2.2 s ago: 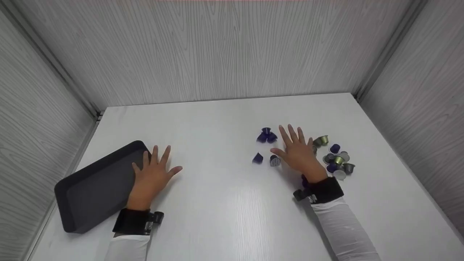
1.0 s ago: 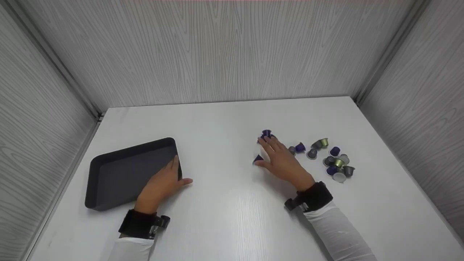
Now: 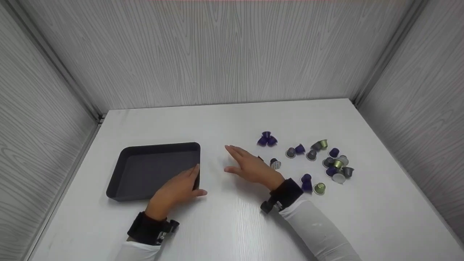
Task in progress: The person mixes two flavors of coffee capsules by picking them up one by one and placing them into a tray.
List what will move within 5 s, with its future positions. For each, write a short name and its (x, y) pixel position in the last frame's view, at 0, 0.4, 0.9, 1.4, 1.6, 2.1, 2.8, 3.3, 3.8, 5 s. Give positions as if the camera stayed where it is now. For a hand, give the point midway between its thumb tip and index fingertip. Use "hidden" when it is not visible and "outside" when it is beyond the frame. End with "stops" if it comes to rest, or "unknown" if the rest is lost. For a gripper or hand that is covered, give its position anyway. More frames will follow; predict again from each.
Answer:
dark gray rectangular tray: (156, 170) (160, 170) (164, 169) (179, 170) (187, 169) (194, 166) (208, 163) (221, 163) (231, 169) (235, 173)
right hand: (223, 153) (210, 159) (203, 172) (217, 166) (224, 164) (225, 177) (242, 178) (256, 178) (267, 187) (271, 144)

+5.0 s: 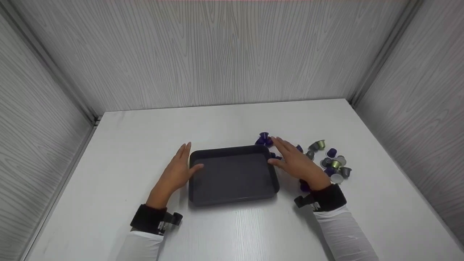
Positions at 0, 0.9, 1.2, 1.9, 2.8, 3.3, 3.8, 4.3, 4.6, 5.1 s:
purple coffee capsule: (278, 158) (278, 159) (277, 160) (278, 162) (278, 163) (276, 153) (252, 151) (229, 163) (224, 171) (210, 165)
left hand: (193, 150) (189, 159) (190, 162) (192, 163) stops
right hand: (269, 145) (274, 153) (275, 156) (276, 160) (275, 161) (271, 149) (248, 146) (227, 157) (222, 167) (226, 160)

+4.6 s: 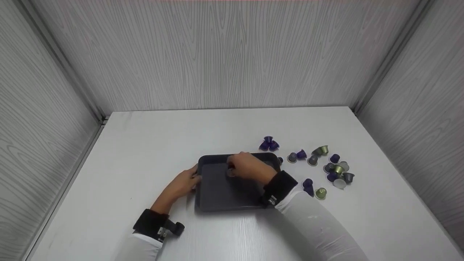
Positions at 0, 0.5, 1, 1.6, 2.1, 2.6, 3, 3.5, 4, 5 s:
purple coffee capsule: (231, 171) (218, 165) stops
purple coffee capsule: (268, 140) (268, 140) (268, 140) (268, 140) (268, 140) (268, 140) (269, 141) (274, 147) (280, 151) (280, 145)
purple coffee capsule: (274, 146) (274, 146) (274, 146) hidden hidden hidden hidden hidden (286, 159) (288, 160)
right hand: (227, 168) (231, 161) (237, 157) (246, 148) (254, 139) (262, 136) (264, 138) (269, 143) (277, 148) (274, 145)

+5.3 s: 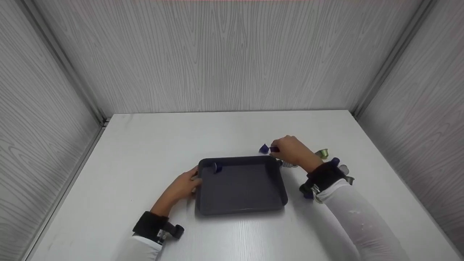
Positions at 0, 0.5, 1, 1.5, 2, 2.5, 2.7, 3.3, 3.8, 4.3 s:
purple coffee capsule: (275, 149) (262, 156) (255, 169) (252, 178) (253, 181) (258, 178) stops
right hand: (268, 150) (257, 157) (251, 169) (250, 177) (246, 174) (244, 163) (244, 158) (248, 142) (253, 137) (258, 143)

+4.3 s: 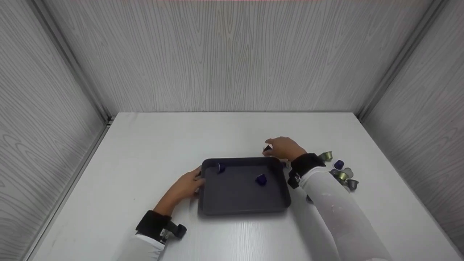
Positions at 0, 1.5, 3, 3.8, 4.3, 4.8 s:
purple coffee capsule: (268, 149) (276, 152) (269, 156) (252, 177) (252, 187) (253, 195)
right hand: (262, 144) (273, 151) (263, 153) (248, 176) (248, 185) (250, 182)

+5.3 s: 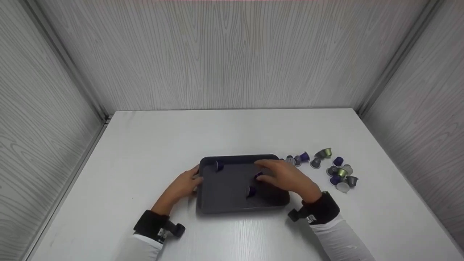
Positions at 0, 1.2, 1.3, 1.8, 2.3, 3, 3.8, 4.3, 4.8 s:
purple coffee capsule: (281, 160) (281, 160) (281, 160) (283, 164) (284, 166) (285, 162) (282, 158) (274, 168) (267, 188)
right hand: (253, 168) (280, 155) (279, 156) (277, 162) (280, 163) (280, 159) (276, 154) (267, 163) (261, 183)

